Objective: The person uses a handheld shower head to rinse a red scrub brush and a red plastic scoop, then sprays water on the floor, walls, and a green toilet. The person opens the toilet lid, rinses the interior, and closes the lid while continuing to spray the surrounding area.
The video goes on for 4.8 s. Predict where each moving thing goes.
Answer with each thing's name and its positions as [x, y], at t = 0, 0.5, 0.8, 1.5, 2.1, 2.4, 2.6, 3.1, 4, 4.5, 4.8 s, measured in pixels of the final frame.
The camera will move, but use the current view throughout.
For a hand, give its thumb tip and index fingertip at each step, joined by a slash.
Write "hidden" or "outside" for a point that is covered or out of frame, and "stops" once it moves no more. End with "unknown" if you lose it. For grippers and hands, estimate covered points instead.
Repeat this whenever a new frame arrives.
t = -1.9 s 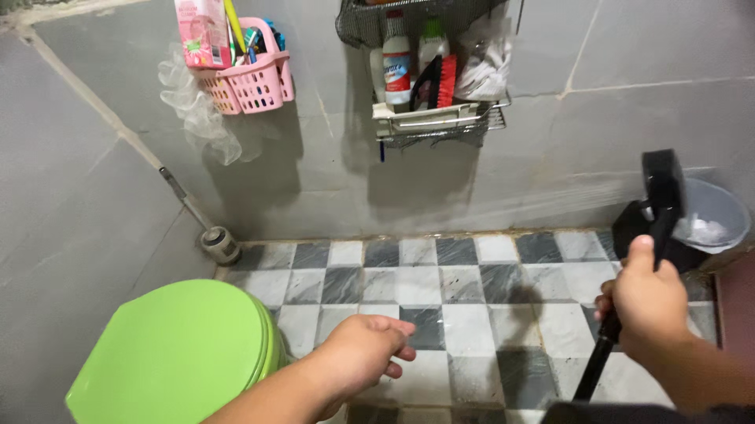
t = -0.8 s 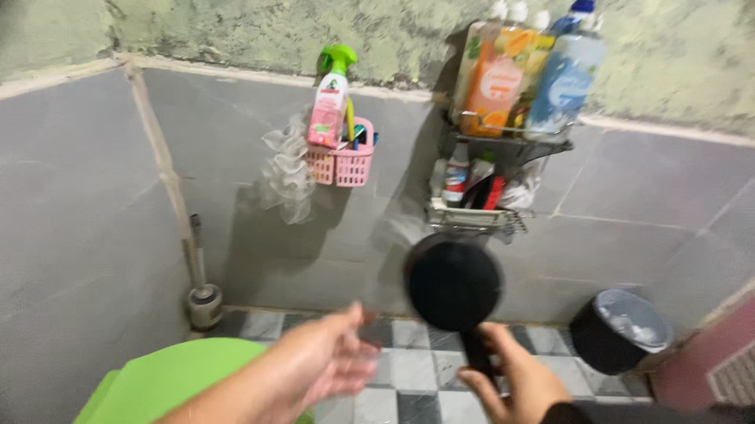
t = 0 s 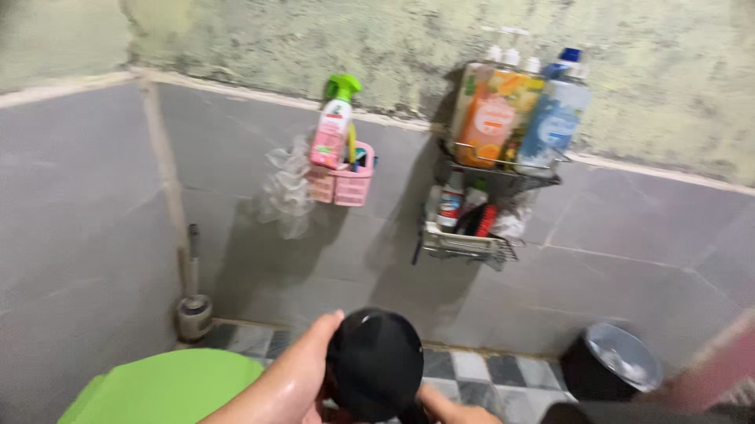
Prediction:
black handheld shower head: [383, 383] [321, 326] [319, 400] outside outside outside outside outside [527, 328] [430, 273] [413, 275]
left hand: [343, 313]/[375, 351] [256, 259]/[299, 296] [234, 291]/[253, 286] [430, 371]/[442, 378] outside [463, 402]/[479, 407] [495, 367]/[507, 373] [525, 347]/[539, 365] outside [260, 348]/[262, 364] [237, 411]/[253, 380]
right hand: outside/[405, 363] [338, 375]/[326, 308] outside/[335, 374] outside outside outside outside outside [513, 355]/[520, 337] [419, 299]/[432, 281] [402, 300]/[413, 278]

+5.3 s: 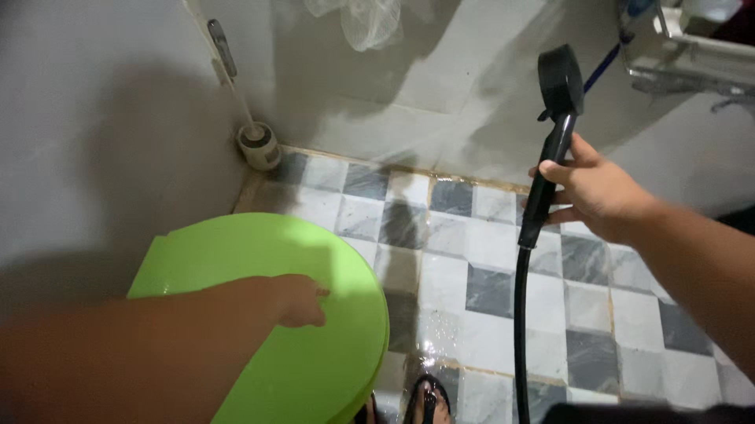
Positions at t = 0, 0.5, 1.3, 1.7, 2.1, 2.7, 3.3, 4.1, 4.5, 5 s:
black handheld shower head: [564, 126] [538, 113] [578, 125] [529, 147] [516, 157] [490, 190] [515, 198] [576, 167] [552, 175] [564, 167]
left hand: [315, 321]/[322, 292] [325, 260]/[325, 249] [333, 280]/[331, 275] [335, 282]/[332, 278] [340, 283]/[336, 279] [364, 289]/[364, 284] [355, 287]/[354, 285] [317, 296]/[315, 291] [316, 300]/[314, 295] [342, 289]/[338, 284]
right hand: [542, 162]/[551, 134] [519, 147]/[527, 123] [559, 159]/[563, 147] [518, 174]/[515, 164] [511, 184]/[511, 173] [482, 217]/[488, 192] [512, 224]/[513, 205] [556, 189]/[552, 184] [535, 194]/[533, 188] [547, 192]/[555, 172]

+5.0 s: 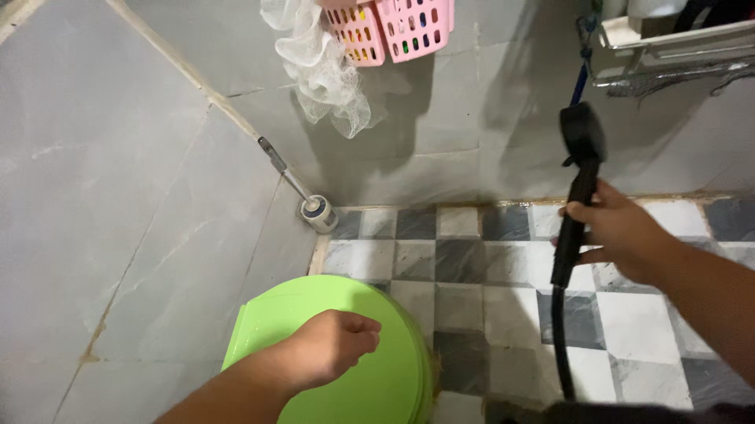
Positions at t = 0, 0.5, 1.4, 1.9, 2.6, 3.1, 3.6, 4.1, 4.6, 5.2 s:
black handheld shower head: [586, 175] [513, 169] [356, 394] [318, 365] [243, 333] [240, 366] [285, 331] [483, 374] outside [522, 412]
green toilet lid: [324, 357] [324, 357] [324, 357] [324, 357] [324, 357] [324, 357] [324, 357] [324, 357] [328, 393] [163, 369]
left hand: [373, 340]/[375, 334] [374, 224]/[390, 236] [417, 410]/[437, 402] [371, 335]/[379, 334] [209, 329]/[230, 318] [193, 354]/[226, 310] [250, 319]/[262, 292] [445, 369]/[468, 361] [417, 423]/[433, 405] [145, 368]/[139, 351]
right hand: [571, 207]/[582, 180] [500, 209]/[515, 178] outside/[373, 397] [302, 412]/[316, 380] [260, 318]/[255, 324] [291, 275]/[278, 280] [298, 360]/[304, 375] outside outside outside

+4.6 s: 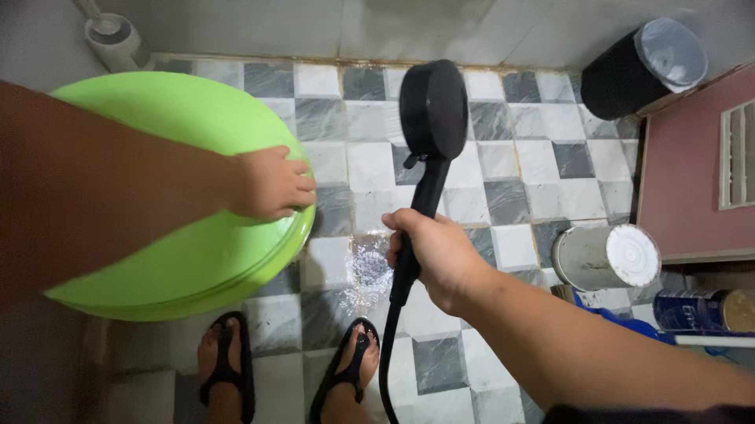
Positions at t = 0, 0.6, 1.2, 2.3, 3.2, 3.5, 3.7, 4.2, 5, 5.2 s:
black handheld shower head: [435, 165] [402, 157] outside [13, 221] [212, 362] [169, 396] [167, 389] [96, 384] outside outside
green toilet lid: [171, 186] outside outside outside outside outside outside outside outside outside
left hand: [288, 217]/[304, 203] outside outside [12, 74]/[69, 98] outside/[45, 390] outside outside outside/[53, 421] outside outside
right hand: [388, 218]/[393, 229] [362, 206]/[365, 228] [215, 92]/[226, 121] [37, 339]/[102, 282] [295, 354]/[281, 333] [263, 395]/[238, 363] [263, 391]/[213, 367] [217, 382]/[186, 384] outside outside

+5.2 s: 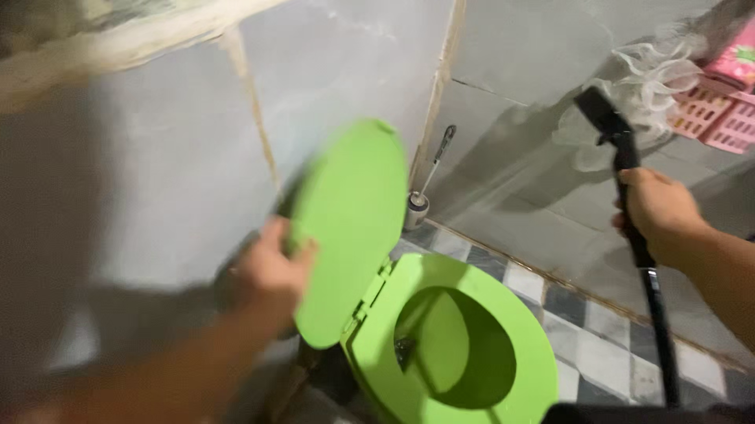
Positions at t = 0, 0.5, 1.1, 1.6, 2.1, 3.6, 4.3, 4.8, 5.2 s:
black handheld shower head: [625, 151] [599, 135] [550, 144] [522, 118] [502, 144] [409, 195] [418, 221] [524, 299] outside
green toilet lid: [348, 230] [414, 343] [456, 329] stops
left hand: [331, 259]/[308, 245] outside [478, 303]/[471, 287] [388, 357]/[392, 357] [377, 383]/[384, 382] [312, 414]/[321, 423] [301, 423]/[318, 412] outside outside
right hand: [626, 175]/[617, 183] [603, 154]/[595, 167] [552, 165]/[560, 162] [524, 142]/[538, 140] [506, 165]/[522, 162] [416, 226]/[432, 212] [422, 260]/[442, 244] [517, 356]/[548, 345] outside

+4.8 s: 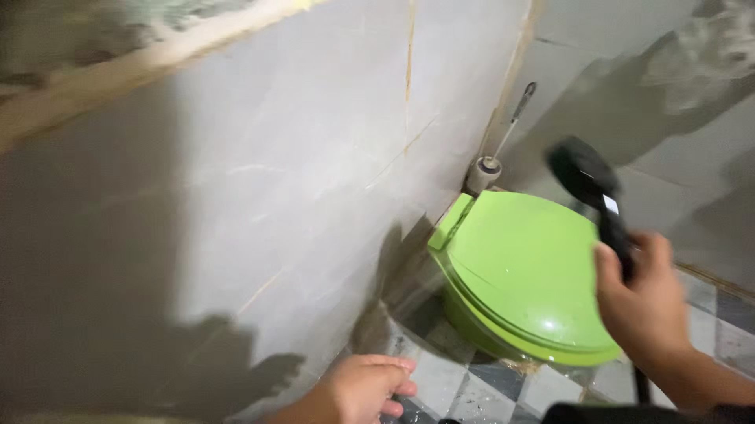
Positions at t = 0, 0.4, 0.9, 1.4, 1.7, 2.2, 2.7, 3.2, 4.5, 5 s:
black handheld shower head: [605, 206] outside outside outside outside [612, 307] [530, 270] [512, 227] [440, 235] [461, 262]
left hand: [400, 373]/[411, 370] outside/[453, 423] outside outside outside outside outside outside outside/[313, 423] outside
right hand: [600, 255]/[630, 248] outside outside outside outside [587, 350]/[621, 349] [524, 314]/[555, 303] [511, 267]/[536, 252] [447, 273]/[471, 254] [457, 305]/[490, 289]

